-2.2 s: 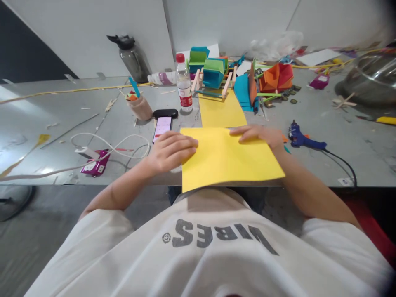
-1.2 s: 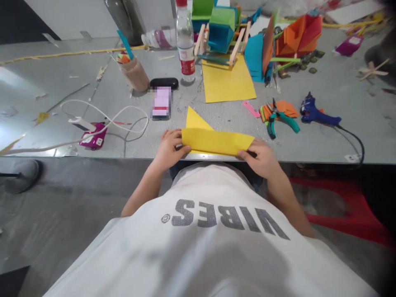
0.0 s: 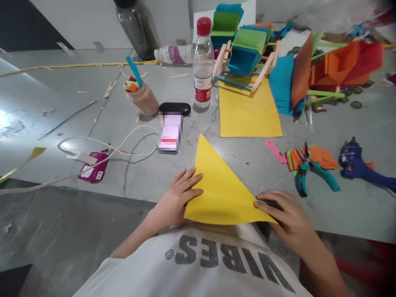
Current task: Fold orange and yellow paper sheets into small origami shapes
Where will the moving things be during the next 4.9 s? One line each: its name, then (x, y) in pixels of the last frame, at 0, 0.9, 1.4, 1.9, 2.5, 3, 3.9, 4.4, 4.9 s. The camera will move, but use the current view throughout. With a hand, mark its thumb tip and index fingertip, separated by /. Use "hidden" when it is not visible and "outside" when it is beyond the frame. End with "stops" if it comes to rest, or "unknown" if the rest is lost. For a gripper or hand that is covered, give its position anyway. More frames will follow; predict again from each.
folded yellow paper sheet: (222, 191) (223, 178) (220, 173) (222, 172) (221, 173) stops
left hand: (193, 205)/(202, 194) (201, 192)/(201, 190) (195, 175)/(189, 182) (193, 176)/(189, 183) (193, 177)/(189, 182) (194, 176)/(190, 180) (193, 176)/(192, 177) (189, 185)/(194, 180) (207, 200)/(205, 182)
right hand: (265, 210)/(252, 206) (257, 197)/(262, 207) (256, 188)/(262, 198) unknown

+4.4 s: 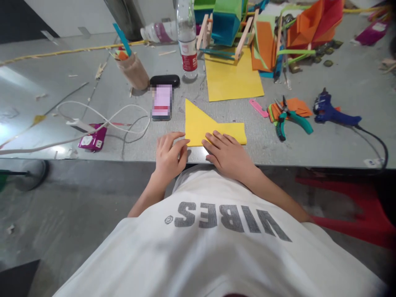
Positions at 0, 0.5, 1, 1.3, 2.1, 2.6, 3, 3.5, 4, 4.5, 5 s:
folded yellow paper sheet: (209, 130) (209, 129) (209, 128) (209, 129) (212, 129) (212, 129) (212, 129) (216, 152) (225, 132) (218, 128) (215, 122)
left hand: (183, 145)/(189, 142) (201, 158)/(199, 146) (201, 162)/(200, 143) (196, 160)/(200, 143) (170, 100)/(165, 91) (171, 97)/(162, 90) (178, 105)/(168, 93) (202, 164)/(204, 166) (218, 92)/(210, 87) (211, 106)/(211, 108) (203, 104)/(200, 105)
right hand: (206, 155)/(201, 142) (207, 154)/(200, 142) (206, 159)/(202, 141) (222, 165)/(229, 135) (214, 174)/(214, 145) (216, 167)/(215, 145) (217, 167)/(215, 145) (229, 162)/(225, 164) (256, 106)/(251, 109) (226, 109)/(231, 112) (237, 101)/(247, 105)

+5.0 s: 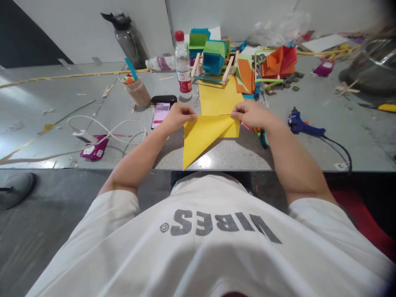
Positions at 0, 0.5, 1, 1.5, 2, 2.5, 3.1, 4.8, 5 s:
folded yellow paper sheet: (207, 134) (208, 132) (198, 123) (204, 144) stops
small pink craft knife: (246, 126) (246, 126) (241, 122) (237, 118) (238, 127) (220, 119) (216, 134) hidden (226, 152)
left hand: (197, 119)/(194, 119) (191, 118)/(187, 118) (178, 103)/(182, 111) (207, 143)/(210, 140) (207, 144)/(212, 134) (211, 147)/(215, 128) (210, 147)/(212, 125) stops
right hand: (226, 117)/(234, 120) (229, 114)/(237, 117) (229, 113)/(228, 114) (231, 120)/(229, 119) (234, 124)/(234, 119) (218, 118)/(218, 120) (214, 133)/(215, 135) unknown

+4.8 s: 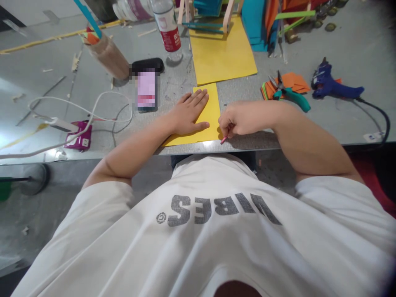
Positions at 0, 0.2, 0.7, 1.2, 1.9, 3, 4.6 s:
folded yellow paper sheet: (202, 121) (203, 122) (205, 125) (206, 125) (206, 125) (204, 122) (208, 113)
small pink craft knife: hidden (228, 129) (218, 103) (221, 85) (219, 106) (227, 97) hidden
left hand: (210, 126)/(210, 96) (210, 127)/(211, 97) (214, 131)/(214, 100) (214, 130)/(215, 101) (212, 130)/(214, 100) (210, 117)/(203, 101) unknown

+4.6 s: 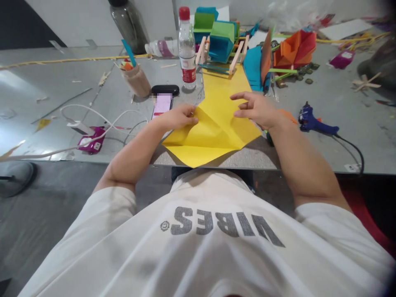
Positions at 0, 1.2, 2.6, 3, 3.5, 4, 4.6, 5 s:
folded yellow paper sheet: (213, 132) (219, 148) (221, 145) (221, 145) (221, 145) (219, 145) (220, 141) (220, 138)
right hand: (228, 119)/(229, 103) (220, 128)/(221, 122) (224, 125)/(224, 119) (225, 125)/(224, 120) (226, 119)/(224, 120) (227, 120)/(226, 120) (226, 119)/(225, 114) (228, 123)/(227, 114)

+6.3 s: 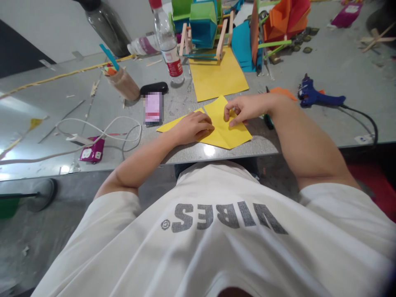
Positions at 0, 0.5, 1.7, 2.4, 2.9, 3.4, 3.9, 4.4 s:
folded yellow paper sheet: (216, 126) (210, 121) (227, 119) (231, 130) (251, 119) (213, 131) (211, 141) (214, 137)
left hand: (208, 130)/(212, 132) (212, 136)/(213, 131) (194, 142)/(207, 104) (197, 156)/(215, 112) (206, 153)/(218, 113) (199, 125)/(197, 100) (194, 148)/(195, 135) (204, 132)/(204, 124)
right hand: (224, 131)/(226, 123) (230, 112)/(220, 111) (221, 94)/(219, 77) (221, 103)/(217, 89) unknown

